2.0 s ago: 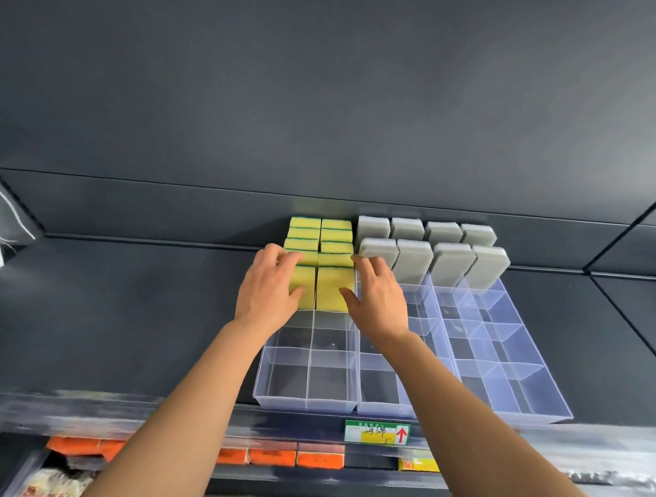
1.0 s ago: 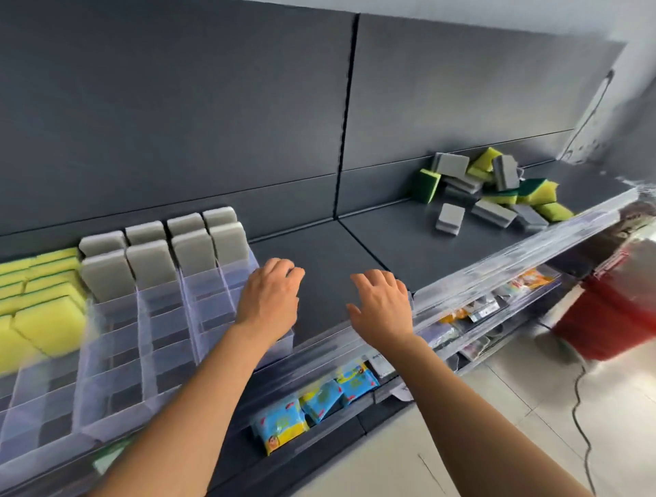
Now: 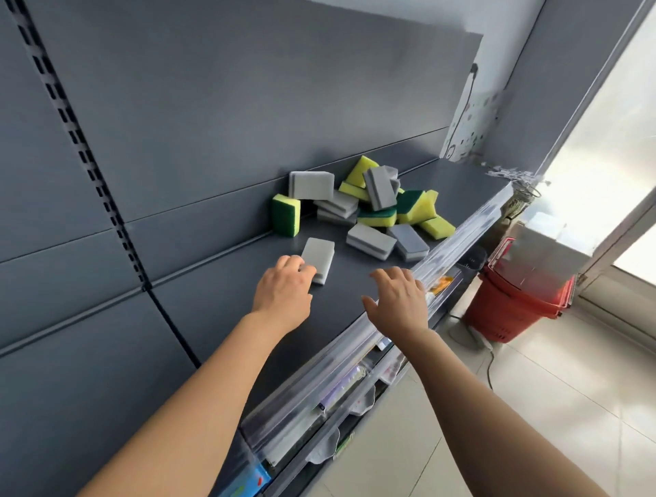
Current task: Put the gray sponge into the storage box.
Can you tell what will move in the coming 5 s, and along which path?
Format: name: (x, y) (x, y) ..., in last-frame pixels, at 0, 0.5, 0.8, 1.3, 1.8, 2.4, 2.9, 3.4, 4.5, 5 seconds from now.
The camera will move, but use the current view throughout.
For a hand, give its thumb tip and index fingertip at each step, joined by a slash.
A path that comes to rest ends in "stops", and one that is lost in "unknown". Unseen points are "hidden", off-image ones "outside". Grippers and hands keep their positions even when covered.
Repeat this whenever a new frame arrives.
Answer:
gray sponge: (318, 259) (318, 259) (322, 269) (316, 286) (241, 325) outside outside hidden outside outside
gray sponge: (370, 242) (370, 242) (354, 248) (340, 264) (274, 278) (5, 484) outside outside outside outside
left hand: (311, 289)/(312, 268) (327, 257)/(325, 260) (332, 270)/(308, 234) (322, 268)/(314, 259) (229, 303)/(222, 294) outside unknown
right hand: (362, 294)/(373, 272) (362, 252)/(371, 233) (356, 246)/(365, 234) (328, 253)/(332, 238) (263, 258)/(260, 240) outside outside outside outside outside

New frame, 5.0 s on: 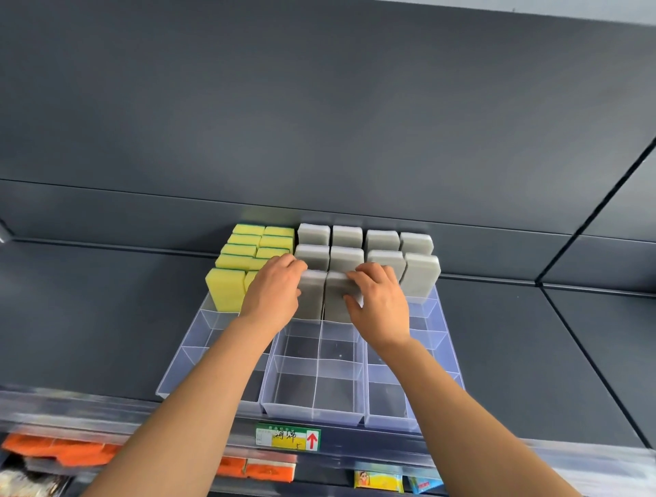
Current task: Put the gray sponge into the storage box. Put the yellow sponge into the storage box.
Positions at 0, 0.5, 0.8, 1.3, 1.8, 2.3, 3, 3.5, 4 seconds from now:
left hand: (297, 285)/(303, 265) (300, 284)/(302, 268) (318, 289)/(318, 262) (410, 319)/(422, 308) (589, 372)/(598, 357) outside outside outside outside
right hand: (351, 298)/(351, 278) (353, 301)/(350, 277) (365, 304)/(371, 275) (469, 351)/(486, 323) outside outside outside outside outside

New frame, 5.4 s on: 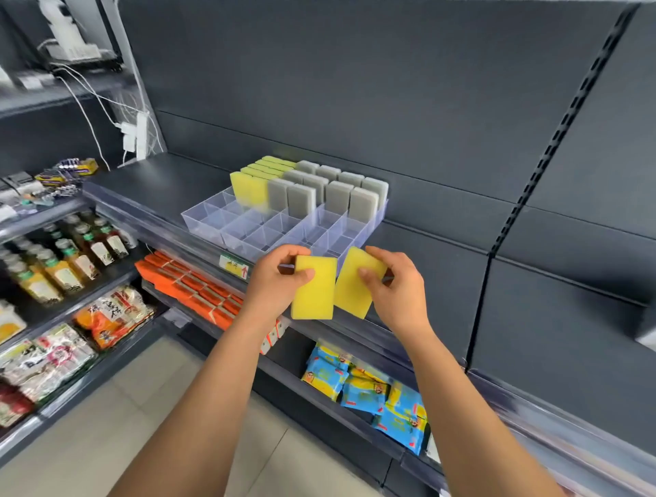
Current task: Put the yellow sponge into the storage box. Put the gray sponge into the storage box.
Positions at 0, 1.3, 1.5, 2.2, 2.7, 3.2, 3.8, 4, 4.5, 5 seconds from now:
yellow and green sponge: (315, 287) (220, 183) (222, 177) (230, 176) (232, 180) (231, 186) (235, 192) stops
yellow and green sponge: (358, 282) (248, 181) (249, 184) (251, 186) (251, 199) stops
left hand: (311, 270)/(312, 252) (219, 175)/(219, 160) (221, 168)/(220, 156) (230, 168)/(231, 158) (232, 176)/(232, 167) (231, 186)/(229, 175) (233, 188)/(240, 178) (232, 186)/(242, 174) (267, 186)/(278, 175) (338, 234)/(354, 235)
right hand: (361, 267)/(365, 247) (246, 175)/(250, 161) (248, 176)/(252, 164) (254, 181)/(256, 170) (250, 196)/(256, 184) (251, 197)/(256, 187) (254, 199)/(256, 189) (249, 196)/(256, 179) (297, 208)/(315, 195) (368, 277)/(391, 269)

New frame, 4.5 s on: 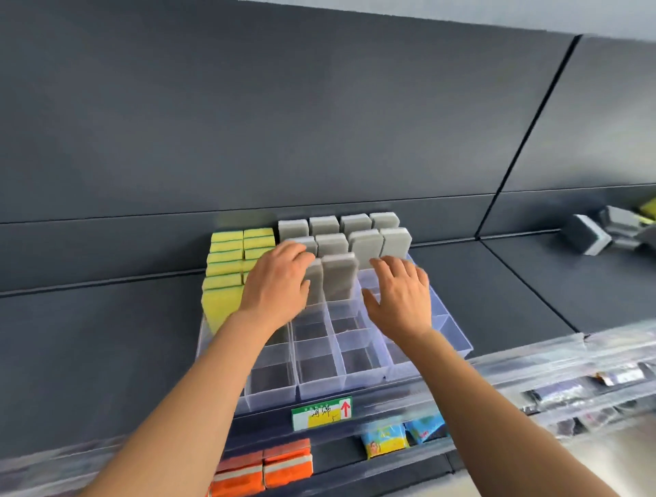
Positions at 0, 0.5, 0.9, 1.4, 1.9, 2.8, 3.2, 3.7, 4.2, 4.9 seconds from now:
gray sponge: (586, 235) (586, 235) (586, 235) (586, 235) (586, 235) (601, 259) (597, 266) (545, 296) (479, 308) (390, 251)
gray sponge: hidden outside outside outside outside outside outside (622, 293) (544, 306) (438, 246)
left hand: (304, 280)/(309, 257) (440, 291)/(451, 283) (544, 306)/(553, 297) (607, 281)/(615, 274) (620, 250)/(608, 237) (609, 259)/(602, 228) (613, 257)/(591, 242) (550, 283)/(535, 275) (473, 294)/(479, 274) (383, 247)/(385, 226)
right hand: (364, 286)/(374, 260) (509, 318)/(519, 297) (613, 339)/(619, 322) outside outside outside/(653, 257) (647, 250)/(628, 239) (585, 271)/(577, 262) (507, 287)/(506, 269) (422, 240)/(416, 222)

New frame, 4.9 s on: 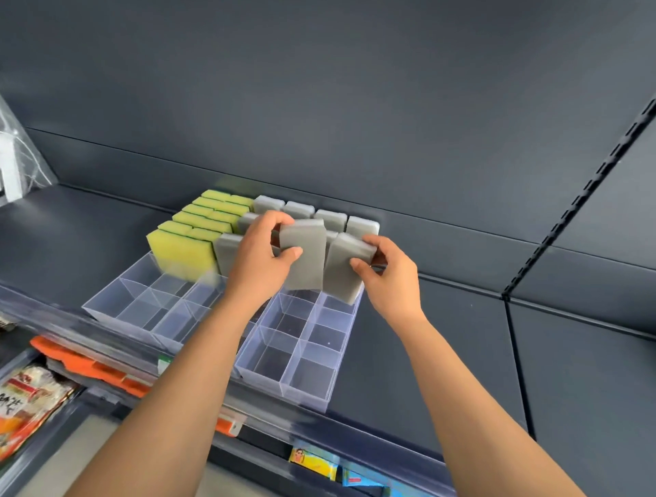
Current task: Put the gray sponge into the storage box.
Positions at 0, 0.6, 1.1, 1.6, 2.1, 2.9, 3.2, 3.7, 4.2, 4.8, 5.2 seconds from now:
gray sponge: (303, 254) (308, 257) (311, 266) (307, 275) stops
gray sponge: (346, 268) (339, 285) (336, 286) (337, 285) (337, 284) (336, 284) (345, 283) stops
left hand: (297, 248)/(293, 224) (300, 254)/(310, 226) (300, 259)/(309, 236) (302, 267)/(311, 247) (288, 279)/(294, 238) (268, 265)/(280, 243) (278, 268)/(287, 239) (344, 279)/(358, 255) (474, 354)/(505, 346) outside outside
right hand: (354, 259)/(360, 237) (349, 282)/(354, 263) (345, 280)/(349, 262) (345, 280)/(348, 263) (343, 280)/(350, 262) (343, 281)/(352, 259) (343, 283)/(355, 258) (391, 319)/(418, 289) (546, 427)/(582, 409) outside outside

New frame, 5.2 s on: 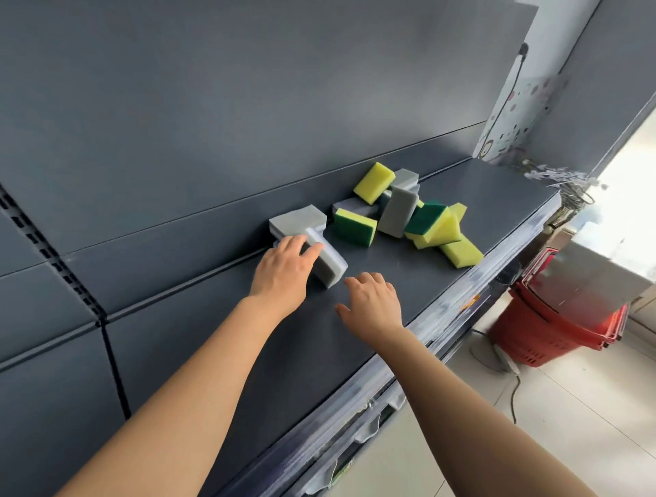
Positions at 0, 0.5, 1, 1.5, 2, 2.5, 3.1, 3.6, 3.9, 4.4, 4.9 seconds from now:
gray sponge: (326, 258) (338, 237) (354, 223) (346, 227) (273, 296) outside hidden hidden hidden hidden outside
gray sponge: (297, 221) (297, 221) (310, 228) (297, 249) (222, 352) outside hidden hidden hidden hidden hidden
left hand: (300, 271)/(317, 235) (322, 234)/(328, 224) (308, 239)/(288, 212) (308, 263)/(285, 213) (213, 330)/(186, 305) outside unknown
right hand: (334, 301)/(346, 282) (343, 245)/(353, 234) (365, 224)/(372, 220) (353, 223)/(360, 206) (275, 281)/(271, 258) outside unknown

